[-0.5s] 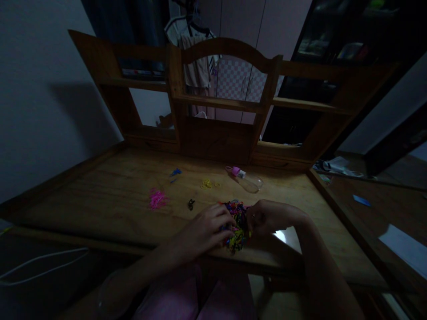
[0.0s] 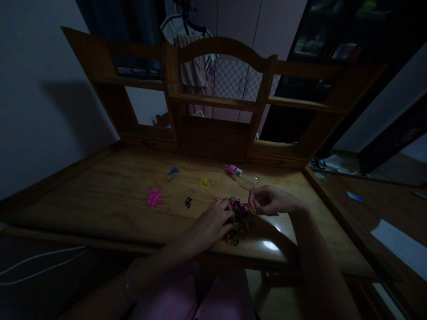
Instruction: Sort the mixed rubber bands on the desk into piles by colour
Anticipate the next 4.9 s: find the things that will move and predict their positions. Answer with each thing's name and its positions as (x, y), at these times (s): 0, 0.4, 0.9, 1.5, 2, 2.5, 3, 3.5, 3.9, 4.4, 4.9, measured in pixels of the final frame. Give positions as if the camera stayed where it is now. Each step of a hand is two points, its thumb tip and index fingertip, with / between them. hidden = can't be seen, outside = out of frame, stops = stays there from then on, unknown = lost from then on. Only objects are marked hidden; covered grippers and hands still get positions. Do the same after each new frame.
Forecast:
small tangle of yellow rubber bands: (235, 218) (237, 206) (210, 188) (201, 186) (202, 180) stops
yellow rubber band: (253, 212) (251, 188) hidden hidden hidden hidden hidden hidden hidden hidden hidden
left hand: (237, 227)/(235, 225) (237, 208)/(234, 209) (210, 189)/(213, 189) (197, 189)/(199, 189) (198, 179)/(200, 179) (203, 173)/(202, 174) (205, 178)/(206, 177) (204, 178)/(203, 175) (203, 178)/(203, 174) (203, 178)/(205, 175) (202, 180)/(203, 177)
right hand: (257, 213)/(254, 210) (251, 192)/(252, 189) (226, 179)/(229, 178) (214, 181)/(217, 180) (233, 178)/(240, 178) (246, 162)/(247, 163) (215, 179)/(211, 178) (223, 175)/(219, 174) (232, 186)/(225, 179) (212, 192)/(208, 188) (205, 179)/(207, 174)

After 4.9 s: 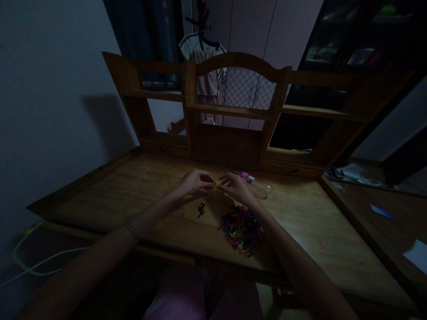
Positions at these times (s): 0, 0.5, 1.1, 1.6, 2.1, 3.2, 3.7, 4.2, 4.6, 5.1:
left hand: (214, 186)/(216, 184) (216, 184)/(213, 182) (214, 181)/(213, 179) (216, 180)/(217, 179) (218, 182)/(217, 181) (199, 209)/(208, 205) (190, 214)/(201, 205) (194, 212)/(205, 201) (223, 230)/(227, 222) (232, 230)/(235, 225)
right hand: (218, 185)/(220, 180) (219, 182)/(219, 185) (222, 182)/(223, 183) (219, 182)/(220, 179) (220, 179)/(220, 178) (210, 185)/(209, 189) (168, 195)/(167, 194) (216, 198)/(210, 185) (241, 180)/(235, 181) (255, 223)/(244, 211)

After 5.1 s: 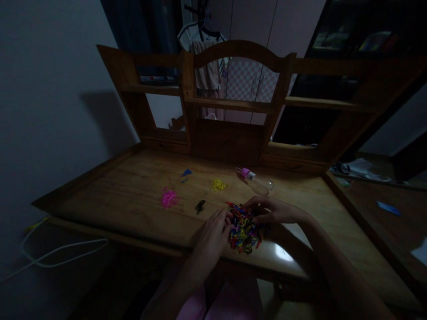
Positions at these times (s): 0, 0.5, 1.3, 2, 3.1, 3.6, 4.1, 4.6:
left hand: (231, 226)/(234, 222) (250, 248)/(244, 213) (239, 215)/(242, 209) (244, 194)/(243, 195) (244, 187)/(247, 186) (249, 212)/(251, 211) (250, 203)/(249, 203) (248, 211)/(246, 207)
right hand: (255, 220)/(244, 208) (259, 214)/(254, 209) (259, 200)/(257, 200) (255, 203)/(253, 204) (253, 198)/(243, 192) (262, 192)/(253, 190) (253, 202)/(248, 200) (260, 215)/(253, 211)

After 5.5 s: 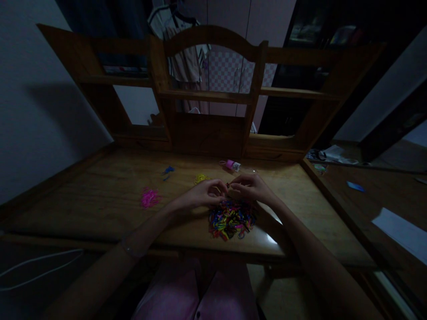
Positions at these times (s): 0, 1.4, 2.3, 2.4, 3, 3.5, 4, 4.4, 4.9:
left hand: (226, 200)/(227, 194) (230, 182)/(231, 182) (232, 177)/(232, 175) (230, 175)/(231, 174) (179, 222)/(184, 215) (193, 230)/(198, 225) (208, 238)/(212, 239) (208, 234)/(214, 236) (207, 227)/(211, 229)
right hand: (233, 186)/(231, 186) (233, 187)/(233, 185) (242, 179)/(240, 179) (242, 179)/(240, 178) (183, 201)/(179, 202) (241, 207)/(237, 205) (230, 250)/(227, 250) (219, 243)/(221, 237) (221, 243)/(222, 246)

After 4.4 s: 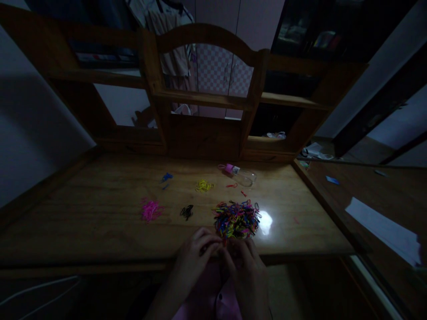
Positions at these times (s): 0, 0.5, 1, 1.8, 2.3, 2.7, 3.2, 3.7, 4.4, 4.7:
red rubber band: (225, 244) (225, 244) (241, 229) (232, 185) stops
left hand: (218, 243)/(224, 244) (217, 236)/(220, 238) (223, 241)/(226, 237) (219, 233)/(221, 238) stops
right hand: (230, 250)/(230, 244) (231, 250)/(232, 252) (244, 228)/(246, 232) (250, 186)/(246, 194) (251, 201)/(249, 199) (235, 188)/(233, 187) (231, 188)/(229, 187) (246, 203)/(241, 201) (247, 197)/(246, 196) (239, 189)/(238, 189)

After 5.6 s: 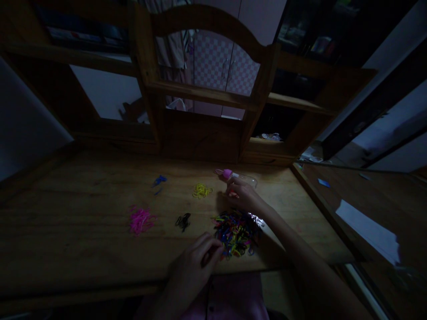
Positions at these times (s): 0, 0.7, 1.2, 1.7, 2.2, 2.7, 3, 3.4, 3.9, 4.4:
blue rubber band: hidden hidden hidden (227, 192) (161, 180) stops
left hand: (221, 248)/(223, 255) (221, 248)/(224, 255) (220, 249)/(223, 255) (221, 248)/(223, 255) (218, 249)/(222, 253) (218, 249)/(223, 253) (218, 247)/(221, 253) (214, 230)/(221, 227) (219, 230)/(224, 229) (219, 219)/(219, 220)
right hand: (227, 196)/(226, 196) (251, 211)/(246, 211) (247, 211)/(241, 212) (230, 196)/(228, 193) (166, 184)/(161, 183) (168, 189)/(155, 194) (196, 182)/(188, 185) (269, 206)/(261, 204) (278, 227)/(270, 223) (273, 231)/(264, 228)

